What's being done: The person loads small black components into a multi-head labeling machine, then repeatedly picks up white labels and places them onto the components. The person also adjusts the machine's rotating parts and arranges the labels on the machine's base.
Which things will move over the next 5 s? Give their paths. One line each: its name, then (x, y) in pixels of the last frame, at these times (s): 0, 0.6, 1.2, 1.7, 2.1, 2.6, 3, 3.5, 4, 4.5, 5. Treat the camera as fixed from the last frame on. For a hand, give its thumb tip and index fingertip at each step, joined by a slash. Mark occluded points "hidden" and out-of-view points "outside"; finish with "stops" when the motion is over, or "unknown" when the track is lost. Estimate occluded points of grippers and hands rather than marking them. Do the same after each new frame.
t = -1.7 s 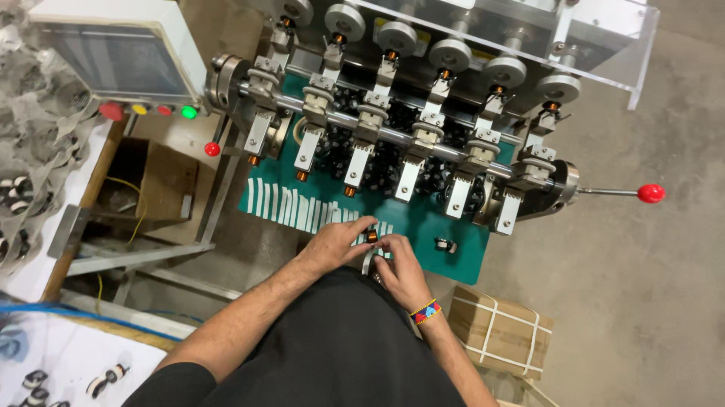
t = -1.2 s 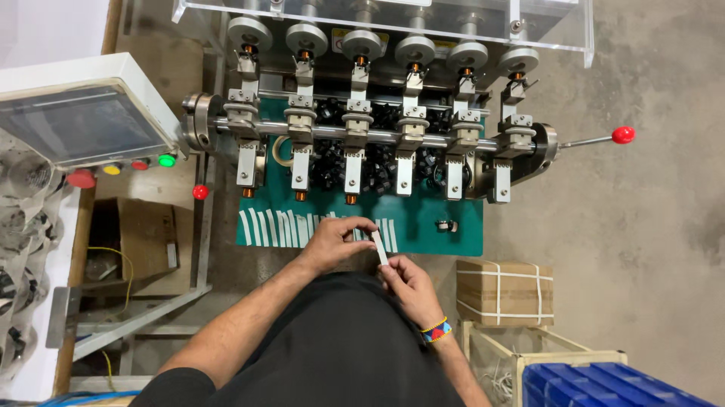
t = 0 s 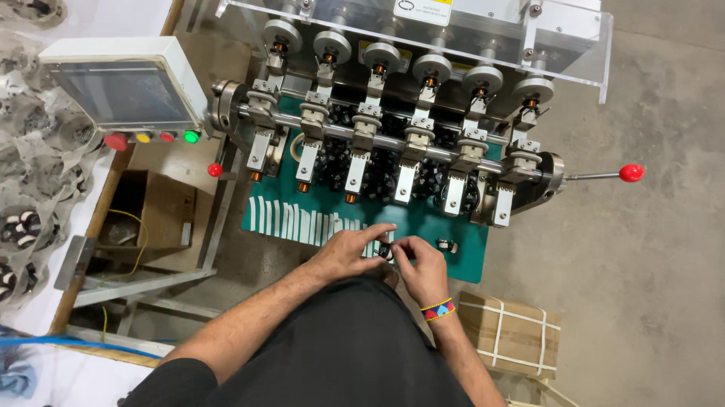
black bobbin with copper winding: (385, 251) (431, 256) stops
black bobbin with copper winding: (351, 198) (351, 198) (352, 199) (328, 248) (338, 225) (381, 228) (347, 219) (370, 244) (359, 233) (345, 227) (366, 228)
white tape strip: (390, 242) (390, 242) (390, 242) (390, 242) (390, 242) (390, 242) (390, 242) (372, 272) (369, 246) (357, 231) (374, 232)
left hand: (381, 263)/(393, 225) (353, 183)/(346, 175) (341, 238)/(346, 236) (328, 259)/(341, 239) (340, 238)/(349, 217) (378, 237)/(376, 222) (349, 229)/(342, 218) (373, 257)/(373, 230) (361, 243)/(367, 230) (338, 231)/(352, 227) (354, 226)/(366, 225)
right hand: (395, 246)/(395, 244) (427, 255)/(432, 249) (363, 209)/(357, 206) (352, 239)/(344, 266) (350, 255)/(354, 258) (369, 256)/(362, 268) (395, 250)/(399, 237) (382, 260)/(381, 250) (376, 260)/(374, 261) (374, 240)/(375, 231) (380, 234)/(378, 231)

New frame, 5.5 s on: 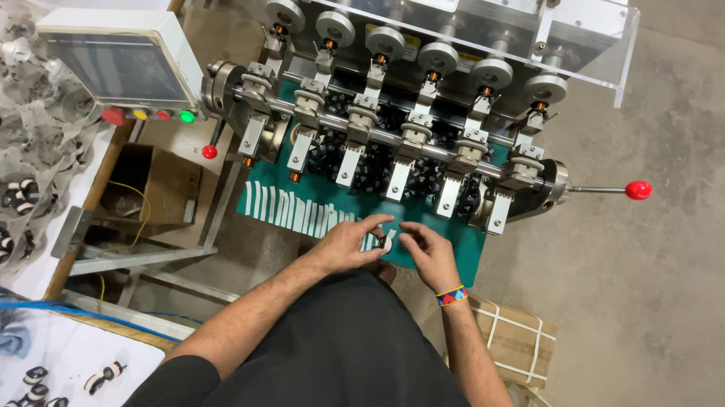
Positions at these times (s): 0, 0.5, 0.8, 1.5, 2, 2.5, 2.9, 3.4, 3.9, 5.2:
black bobbin with copper winding: (384, 242) (380, 253) (410, 250) (409, 241) stops
black bobbin with copper winding: (294, 176) (294, 176) (294, 176) (298, 178) (265, 226) (310, 204) (365, 217) (352, 214) (322, 224) (295, 201)
white tape strip: (377, 236) (377, 236) (377, 236) (377, 236) (377, 236) (377, 236) (377, 236) (377, 236) (350, 259) (330, 214)
left hand: (381, 252)/(390, 219) (384, 256)/(377, 234) (316, 174)/(306, 165) (295, 213)/(304, 209) (282, 232)/(292, 214) (332, 218)/(339, 199) (370, 231)/(374, 217) (357, 225)/(352, 213) (341, 240)/(340, 213) (315, 220)/(321, 206)
right hand: (403, 235)/(402, 226) (388, 260)/(385, 248) (410, 247)/(412, 242) (319, 187)/(320, 184) (315, 215)/(308, 241) (344, 237)/(342, 244) (386, 231)/(381, 241) (374, 249)/(376, 242) (358, 250)/(360, 244) (366, 230)/(343, 252)

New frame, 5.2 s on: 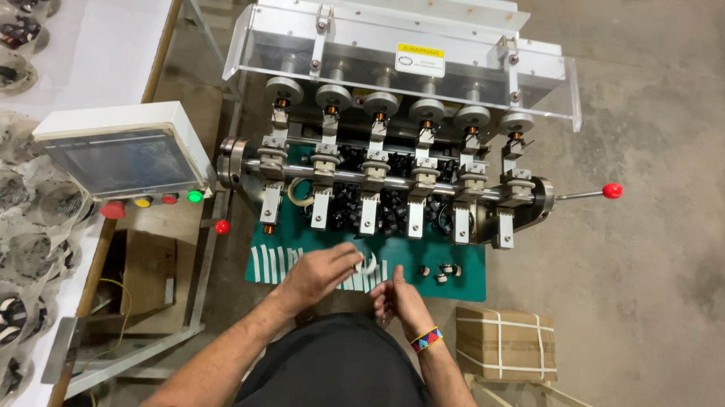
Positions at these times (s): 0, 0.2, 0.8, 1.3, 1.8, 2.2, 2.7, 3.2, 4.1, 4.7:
black bobbin with copper winding: (361, 261) (381, 274) (425, 273) (423, 284) (407, 292) (404, 286) (419, 270) stops
black bobbin with copper winding: (268, 228) (268, 228) (268, 228) (268, 228) (268, 228) (268, 228) (268, 228) (273, 242) (384, 288) (372, 264)
white tape strip: (370, 263) (393, 292) (427, 275) (424, 280) hidden hidden hidden hidden hidden hidden
left hand: (355, 273)/(360, 258) (369, 284)/(380, 271) (408, 273)/(415, 268) (416, 296)/(420, 255) (406, 300)/(396, 264) (343, 254)/(331, 247) (308, 249)/(311, 245) (259, 270)/(259, 259) (377, 296)/(382, 278) (372, 271)/(363, 261)
right hand: (395, 270)/(376, 296) (391, 275)/(383, 301) (436, 277)/(435, 275) (433, 277)/(428, 268) (414, 299)/(409, 286) (402, 287)/(406, 281) (348, 272)/(353, 259) (285, 236)/(283, 253) (398, 265)/(396, 267) (386, 294)/(380, 290)

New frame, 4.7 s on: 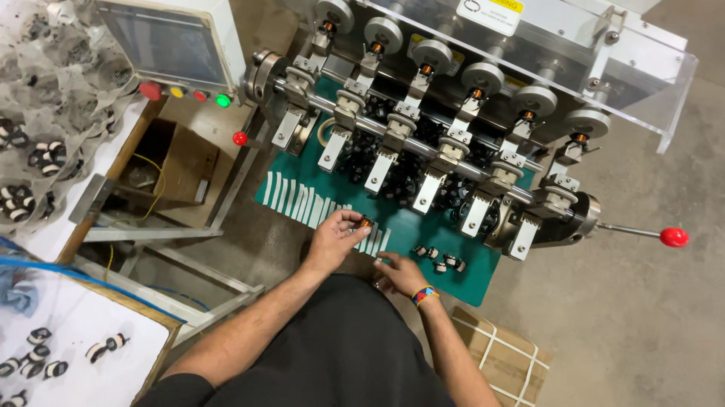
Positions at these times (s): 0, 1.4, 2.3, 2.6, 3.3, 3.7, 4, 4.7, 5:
black bobbin with copper winding: (365, 223) (355, 223) (368, 249) (388, 255) (450, 255) stops
white tape strip: (384, 242) (367, 243) (375, 252) hidden hidden hidden hidden hidden hidden
handful of black bobbins: hidden hidden hidden hidden hidden hidden hidden (365, 179) (351, 195)
left hand: (366, 231)/(361, 219) (355, 232)/(364, 222) (362, 258)/(385, 226) (384, 266)/(397, 237) (390, 216)/(382, 175) (386, 194)/(382, 166) (374, 188)/(382, 163) (375, 183)/(378, 169) (363, 178)/(364, 184)
right hand: (377, 261)/(373, 255) (364, 263)/(362, 261) (380, 248)/(382, 244) (394, 263)/(398, 252) (432, 277)/(439, 277) (418, 341)/(421, 342) (408, 334)/(410, 334) (395, 323)/(395, 323) (390, 305)/(393, 304)

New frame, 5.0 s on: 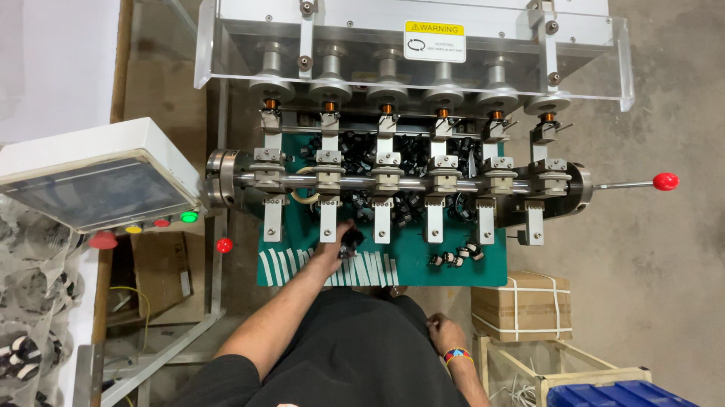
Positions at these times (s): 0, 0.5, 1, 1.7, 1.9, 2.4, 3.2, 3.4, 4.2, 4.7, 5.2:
handful of black bobbins: (351, 240) (333, 294) (323, 271) (352, 260) (370, 281) (419, 284) (440, 279) (441, 278) (472, 275) (398, 287) (402, 287)
empty black bobbin: hidden hidden hidden hidden (389, 266) (445, 266) (529, 250) stops
empty black bobbin: hidden hidden hidden hidden hidden hidden hidden hidden (498, 276) (476, 247) (479, 246)
left hand: (355, 219)/(358, 224) (337, 276)/(355, 279) (321, 256)/(330, 248) (362, 263)/(362, 252) (380, 260)/(385, 268) (430, 259)/(432, 274) (456, 283)/(446, 270) (458, 283)/(447, 268) (478, 282)/(480, 262) (400, 271)/(401, 261) (411, 271)/(410, 271)
right hand: (427, 318)/(428, 316) (367, 239)/(370, 226) (348, 229)/(344, 211) (379, 252)/(377, 239) (391, 268)/(388, 255) (441, 269)/(440, 261) (513, 246)/(501, 244) (511, 246)/(500, 242) (467, 269)/(459, 260) (462, 245)/(458, 241) (468, 240)/(461, 240)

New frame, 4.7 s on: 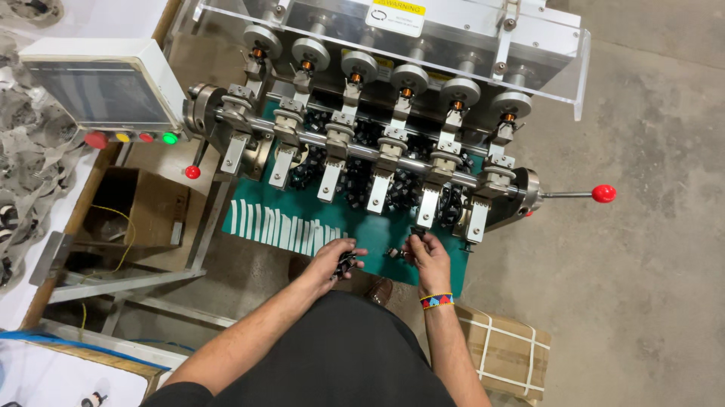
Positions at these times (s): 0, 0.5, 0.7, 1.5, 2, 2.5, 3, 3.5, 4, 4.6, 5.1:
handful of black bobbins: (346, 263) (344, 259) (354, 256) (332, 255) (325, 243) (306, 231) (288, 235) (285, 222) (251, 242) (241, 209) (247, 205)
empty black bobbin: hidden hidden hidden hidden hidden (315, 226) (332, 208) stops
empty black bobbin: hidden hidden hidden hidden hidden hidden hidden (301, 222) (294, 203) (296, 201) (298, 199)
left hand: (350, 247)/(356, 241) (355, 244)/(358, 248) (363, 238)/(362, 244) (337, 229)/(342, 246) (335, 249)/(338, 235) (317, 237)/(319, 223) (293, 238)/(299, 228) (291, 230)/(294, 215) (258, 219)/(264, 219) (249, 217)/(246, 197) (238, 218)/(227, 188)
right hand: (415, 238)/(415, 235) (422, 233)/(419, 235) (389, 251)/(390, 239) (379, 232)/(377, 228) (384, 222)/(380, 225) (336, 237)/(334, 233) (343, 218)/(345, 217) (324, 225)/(322, 224) (301, 211)/(300, 210) (297, 206)/(293, 209) (253, 202)/(254, 202)

